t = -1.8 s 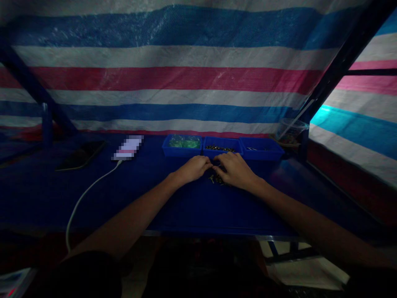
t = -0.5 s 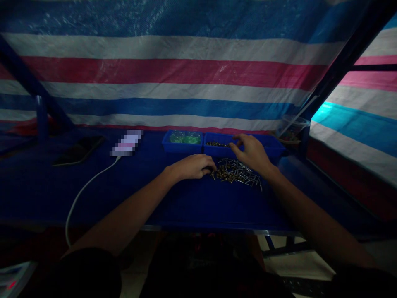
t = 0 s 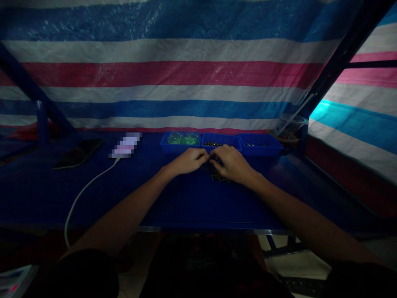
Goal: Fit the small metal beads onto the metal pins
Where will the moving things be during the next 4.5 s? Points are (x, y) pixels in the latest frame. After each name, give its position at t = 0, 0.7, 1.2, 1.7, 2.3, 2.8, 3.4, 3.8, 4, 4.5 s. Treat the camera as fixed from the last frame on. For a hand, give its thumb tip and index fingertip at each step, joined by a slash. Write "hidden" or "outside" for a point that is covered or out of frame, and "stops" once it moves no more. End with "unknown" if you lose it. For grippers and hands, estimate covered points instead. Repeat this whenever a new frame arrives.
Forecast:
metal pin with bead: (210, 157) (243, 125) (248, 121) hidden hidden hidden hidden hidden hidden hidden
left hand: (209, 157)/(208, 163) (219, 171)/(219, 172) (218, 170)/(219, 173) (220, 174)/(221, 177) (220, 176)/(221, 177) (221, 176)/(220, 177) (204, 177)/(202, 174) (197, 180)/(198, 181) (208, 166)/(208, 170) (215, 154)/(210, 165)
right hand: (212, 162)/(211, 160) (242, 128)/(241, 126) (247, 121)/(246, 124) (236, 133)/(229, 131) (224, 135)/(218, 136) (224, 132)/(218, 133) (228, 149)/(224, 148) (212, 168)/(209, 165) (210, 172)/(211, 168) (216, 162)/(218, 162)

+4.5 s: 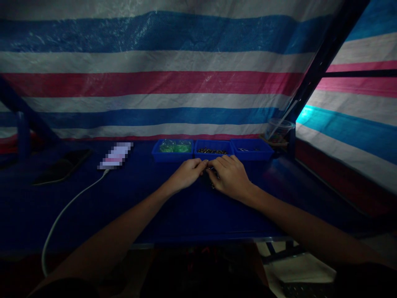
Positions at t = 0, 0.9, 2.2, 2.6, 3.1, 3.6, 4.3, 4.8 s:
metal pin with bead: hidden hidden hidden (209, 168) (209, 162) (252, 119) hidden hidden
metal pin with bead: hidden hidden hidden hidden hidden hidden (206, 163) (254, 131)
left hand: (208, 161)/(204, 173) (204, 174)/(204, 176) (209, 183)/(211, 181) (210, 172)/(210, 174) (210, 164)/(207, 168) (215, 186)/(218, 187) (204, 165)/(203, 157) (207, 173)/(211, 171)
right hand: (209, 170)/(211, 169) (221, 152)/(223, 147) (223, 152)/(223, 148) (212, 173)/(209, 168) (212, 164)/(208, 163) (245, 123)/(246, 122) (211, 168)/(207, 167) (251, 131)/(243, 130)

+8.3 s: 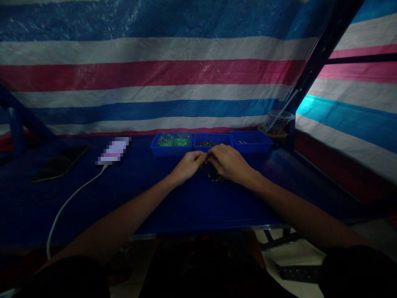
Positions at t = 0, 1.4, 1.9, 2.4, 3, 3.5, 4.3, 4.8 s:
left hand: (207, 153)/(209, 162) (213, 167)/(214, 165) (208, 162)/(208, 157) (208, 157)/(211, 156) (213, 169)/(215, 167) (207, 153)/(207, 163) (212, 178)/(218, 178) (205, 154)/(204, 147)
right hand: (210, 159)/(209, 158) (227, 137)/(228, 135) (216, 154)/(213, 150) (215, 151)/(217, 154) (222, 142)/(222, 140) (213, 156)/(212, 155) (223, 142)/(225, 137) (212, 156)/(211, 155)

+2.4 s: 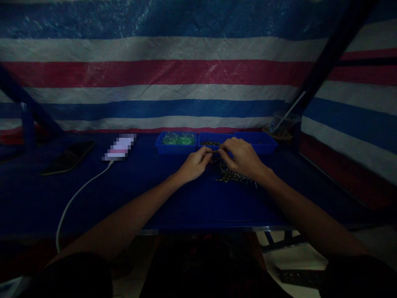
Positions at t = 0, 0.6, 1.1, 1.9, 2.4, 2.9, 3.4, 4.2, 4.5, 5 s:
metal pin with bead: hidden hidden hidden hidden (213, 153) (259, 114) hidden hidden hidden hidden
metal pin with bead: hidden hidden hidden hidden hidden hidden (213, 154) (271, 117) hidden hidden
left hand: (212, 156)/(215, 156) (216, 169)/(218, 167) (211, 152)/(211, 162) (216, 178)/(222, 178) (210, 154)/(209, 147) (221, 181)/(223, 178) (211, 151)/(213, 158) (220, 173)/(226, 169) (220, 175)/(224, 173) (219, 174)/(221, 174)
right hand: (219, 151)/(221, 154) (227, 142)/(227, 140) (217, 156)/(216, 155) (228, 142)/(229, 138) (217, 156)/(215, 155) (258, 119)/(253, 120) (217, 157)/(216, 156) (270, 119)/(264, 113) (228, 138)/(231, 134) (220, 150)/(222, 144)

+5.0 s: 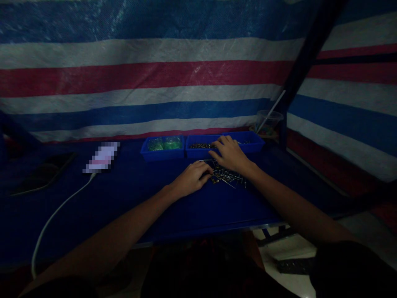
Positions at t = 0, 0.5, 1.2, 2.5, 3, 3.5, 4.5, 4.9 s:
metal pin with bead: hidden hidden hidden hidden hidden (203, 158) (205, 157) (230, 130)
left hand: (210, 176)/(212, 176) (211, 175)/(215, 174) (203, 160)/(201, 156) unknown
right hand: (210, 152)/(212, 146) (209, 159)/(209, 148) (208, 163)/(205, 159) (219, 142)/(222, 134) (218, 147)/(219, 143) (229, 163)/(228, 164) (210, 154)/(207, 154) (236, 130)/(233, 135)

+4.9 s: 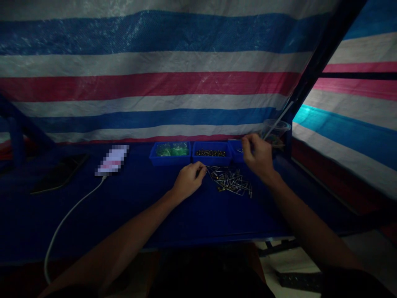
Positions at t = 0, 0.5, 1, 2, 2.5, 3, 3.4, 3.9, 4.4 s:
metal pin with bead: hidden hidden hidden hidden (213, 170) (214, 162) hidden hidden hidden
metal pin with bead: hidden hidden hidden hidden hidden hidden hidden (210, 168) (245, 131)
left hand: (205, 168)/(206, 171) (204, 171)/(205, 172) (204, 168)/(205, 162) (207, 164)/(208, 170) (210, 172)/(210, 174) (206, 163)/(207, 171) (212, 178)/(213, 177) (209, 167)/(207, 162) (213, 180)/(215, 178)
right hand: (242, 140)/(238, 144) (211, 171)/(210, 163) (210, 170)/(209, 169) (225, 153)/(224, 158) (221, 159)/(221, 153) (222, 160)/(222, 162) (238, 148)/(243, 137) (213, 170)/(211, 169) (245, 135)/(241, 134)

